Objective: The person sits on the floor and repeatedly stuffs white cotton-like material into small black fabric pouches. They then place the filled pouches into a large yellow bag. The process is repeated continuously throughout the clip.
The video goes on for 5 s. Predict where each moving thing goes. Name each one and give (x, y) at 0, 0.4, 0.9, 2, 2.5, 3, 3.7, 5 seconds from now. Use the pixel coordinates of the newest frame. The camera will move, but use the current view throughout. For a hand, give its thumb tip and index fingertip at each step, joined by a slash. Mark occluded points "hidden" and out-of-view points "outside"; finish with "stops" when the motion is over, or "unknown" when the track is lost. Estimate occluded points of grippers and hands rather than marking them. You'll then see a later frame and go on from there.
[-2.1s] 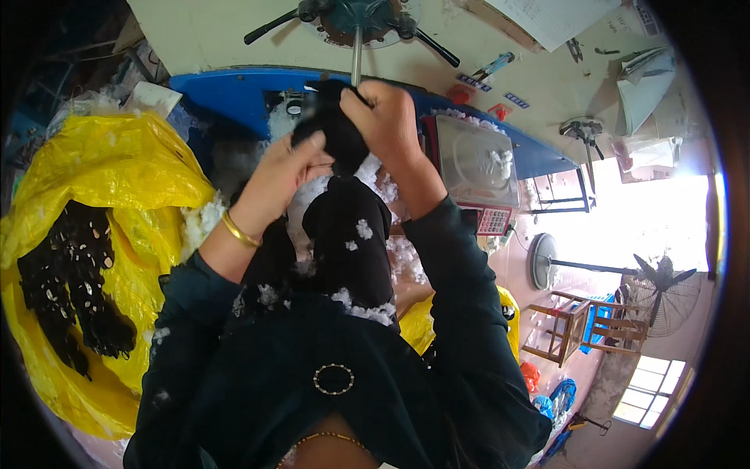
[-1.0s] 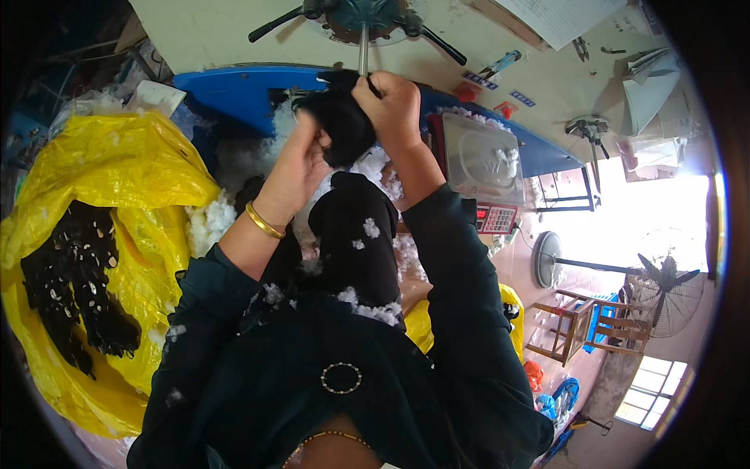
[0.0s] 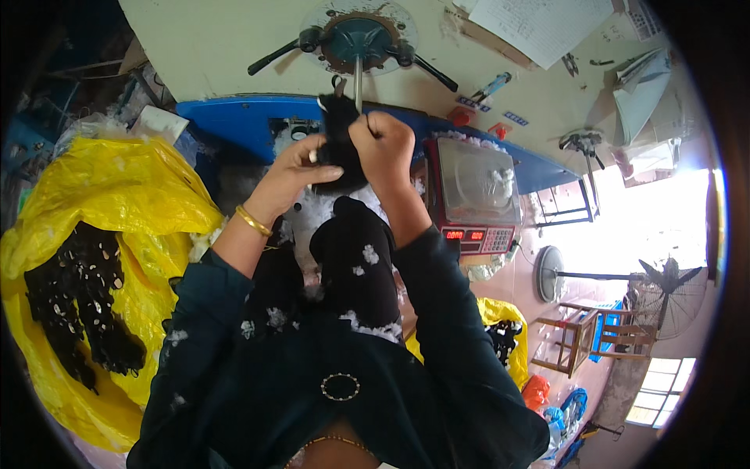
black plush monkey toy: (341, 143) (361, 177) (374, 145) (345, 178) (341, 178) hidden hidden hidden
black plush monkey toy: hidden hidden hidden hidden hidden (99, 258) (198, 251) (347, 115)
left hand: (330, 159)/(330, 136) (347, 160)/(343, 144) (367, 148)/(343, 141) (336, 148)/(340, 149) (336, 153)/(339, 152) (118, 254)/(107, 267) (183, 249)/(179, 232) (359, 156)/(338, 146)
right hand: (352, 119)/(366, 135) (374, 148)/(384, 162) (388, 101)/(376, 103) (372, 120)/(354, 113) (370, 128)/(357, 113) (489, 292)/(486, 279) (232, 256)/(225, 234) (347, 77)/(361, 84)

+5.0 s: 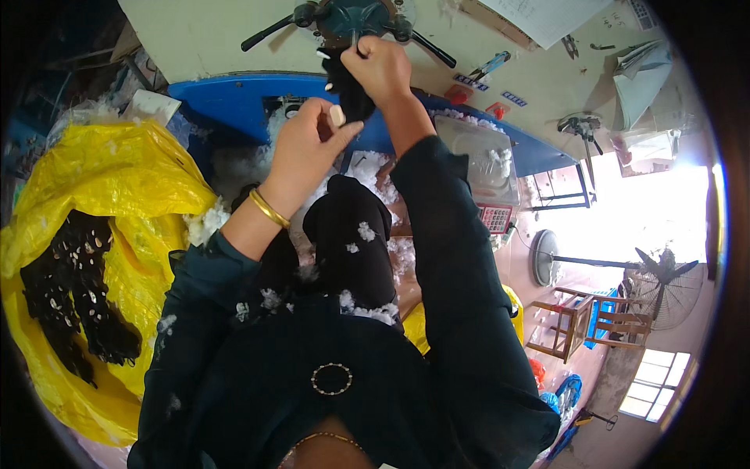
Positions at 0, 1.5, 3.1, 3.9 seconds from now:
black plush monkey toy: (347, 89) (339, 131) (355, 154) (363, 122)
left hand: (359, 129)/(338, 120) (307, 121)/(330, 117) (333, 133)/(329, 125) (373, 120)/(346, 111)
right hand: (347, 52)/(362, 60) (350, 91)/(368, 102) (363, 112)/(387, 124) (374, 78)/(362, 72)

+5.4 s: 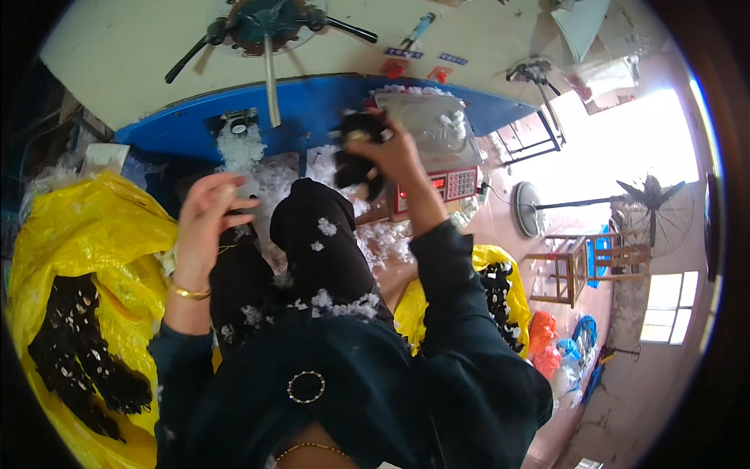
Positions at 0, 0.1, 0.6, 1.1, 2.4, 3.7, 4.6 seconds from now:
black plush monkey toy: (361, 152) (414, 147) (417, 146) (394, 178) hidden hidden hidden
black plush monkey toy: hidden hidden hidden (112, 368) (231, 206) (267, 207) (282, 126)
left hand: (227, 182)/(234, 175) (203, 188)/(210, 186) (190, 240)/(195, 237) (109, 364)/(104, 376) (220, 219)/(221, 209) (255, 199)/(263, 179) (296, 167)/(273, 153)
right hand: (356, 149)/(372, 119) (411, 136)/(421, 129) (468, 128)/(470, 142) (393, 185)/(403, 159) (236, 217)/(236, 199) (268, 221)/(278, 209) (273, 96)/(292, 98)

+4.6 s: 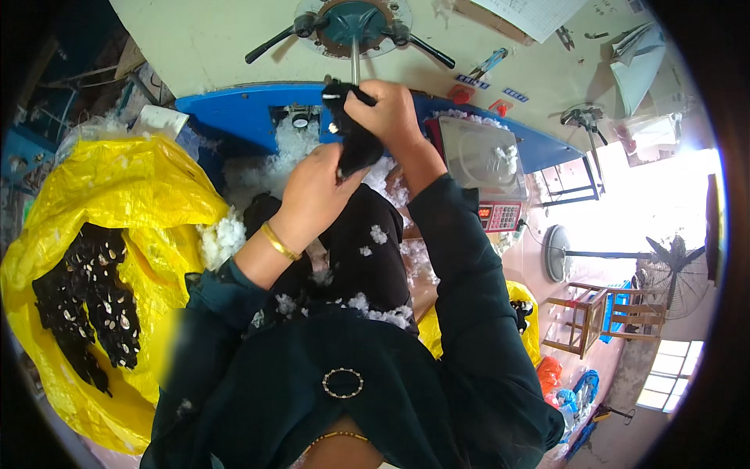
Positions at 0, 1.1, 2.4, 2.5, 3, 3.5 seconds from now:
black plush monkey toy: (353, 129) (332, 125) (344, 138) (346, 144) (351, 135) (366, 132)
left hand: (361, 170)/(340, 153) (329, 132)/(341, 128) (324, 135)/(327, 116) (330, 128)/(331, 115) (352, 151)/(332, 138) (375, 128)/(352, 121)
right hand: (348, 98)/(365, 104) (340, 90)/(357, 99) (348, 112)/(369, 125) (354, 118)/(375, 130) (347, 139)/(353, 117) (379, 89)/(368, 82)

